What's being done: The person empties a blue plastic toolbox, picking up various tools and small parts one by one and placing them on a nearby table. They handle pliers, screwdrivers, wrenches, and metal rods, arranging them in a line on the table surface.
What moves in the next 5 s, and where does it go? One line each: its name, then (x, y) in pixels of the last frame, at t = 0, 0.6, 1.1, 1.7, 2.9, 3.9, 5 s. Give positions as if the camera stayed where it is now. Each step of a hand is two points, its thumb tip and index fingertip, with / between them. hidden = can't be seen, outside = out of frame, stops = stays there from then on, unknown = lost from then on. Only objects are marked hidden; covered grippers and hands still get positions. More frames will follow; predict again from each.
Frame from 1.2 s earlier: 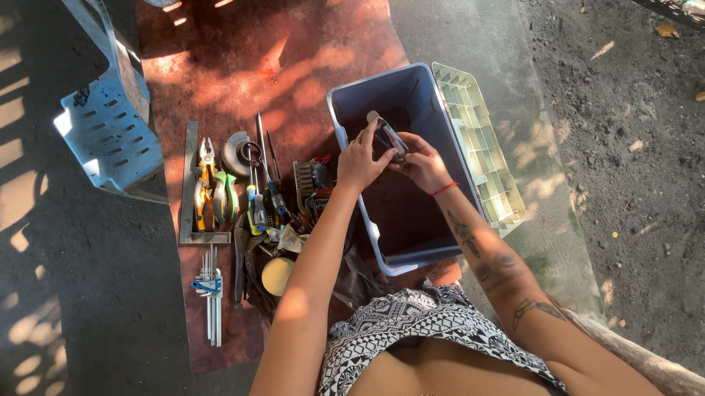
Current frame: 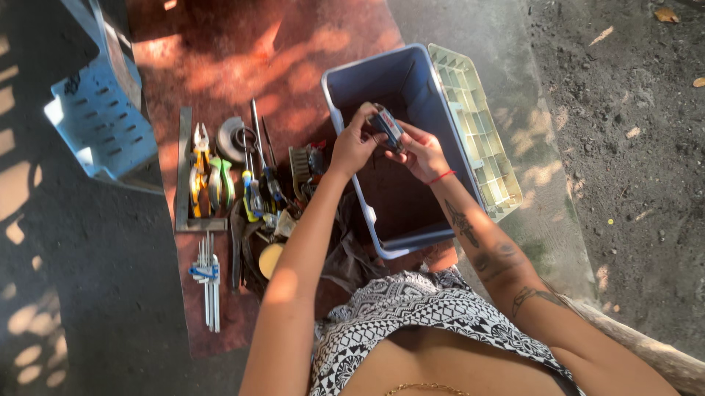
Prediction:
small black and blue stapler-like tool: (387, 128) (286, 153) (302, 172) (315, 185) stops
small gray rounded part: hidden hidden hidden hidden (353, 116) (314, 153) (317, 154)
left hand: (387, 138)/(377, 114) (299, 167)/(260, 142) (308, 181)/(285, 162) (382, 151)/(387, 124) (344, 134)/(326, 112) (321, 174)/(303, 150) (372, 157)/(384, 127)
right hand: (403, 135)/(391, 123) (308, 169)/(311, 165) (393, 118)/(385, 115) (398, 125)/(400, 108) (354, 130)/(361, 104) (389, 127)/(391, 124) (381, 137)/(389, 125)

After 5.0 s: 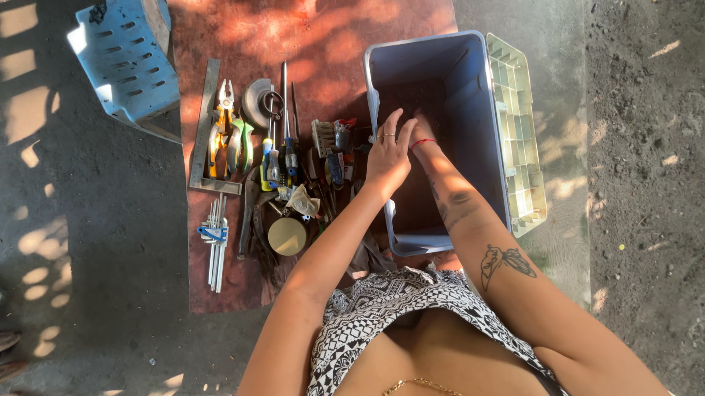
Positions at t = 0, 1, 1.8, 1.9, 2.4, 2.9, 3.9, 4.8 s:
brown wooden block brush: hidden hidden hidden (413, 100) (312, 133) (313, 141) (324, 157) (324, 157)
left hand: (394, 149)/(413, 120) (394, 149)/(412, 122) (397, 149)/(410, 121) (397, 144)/(408, 119) (308, 137)/(311, 142) (314, 147)/(307, 151) (399, 156)/(417, 131) (394, 150)/(409, 127)
right hand: (406, 125)/(416, 112) (401, 125)/(407, 119) (400, 124)/(409, 118) (402, 119)/(408, 116) (310, 163)/(317, 147) (318, 161)/(324, 159) (431, 128)/(431, 131) (421, 122)/(426, 115)

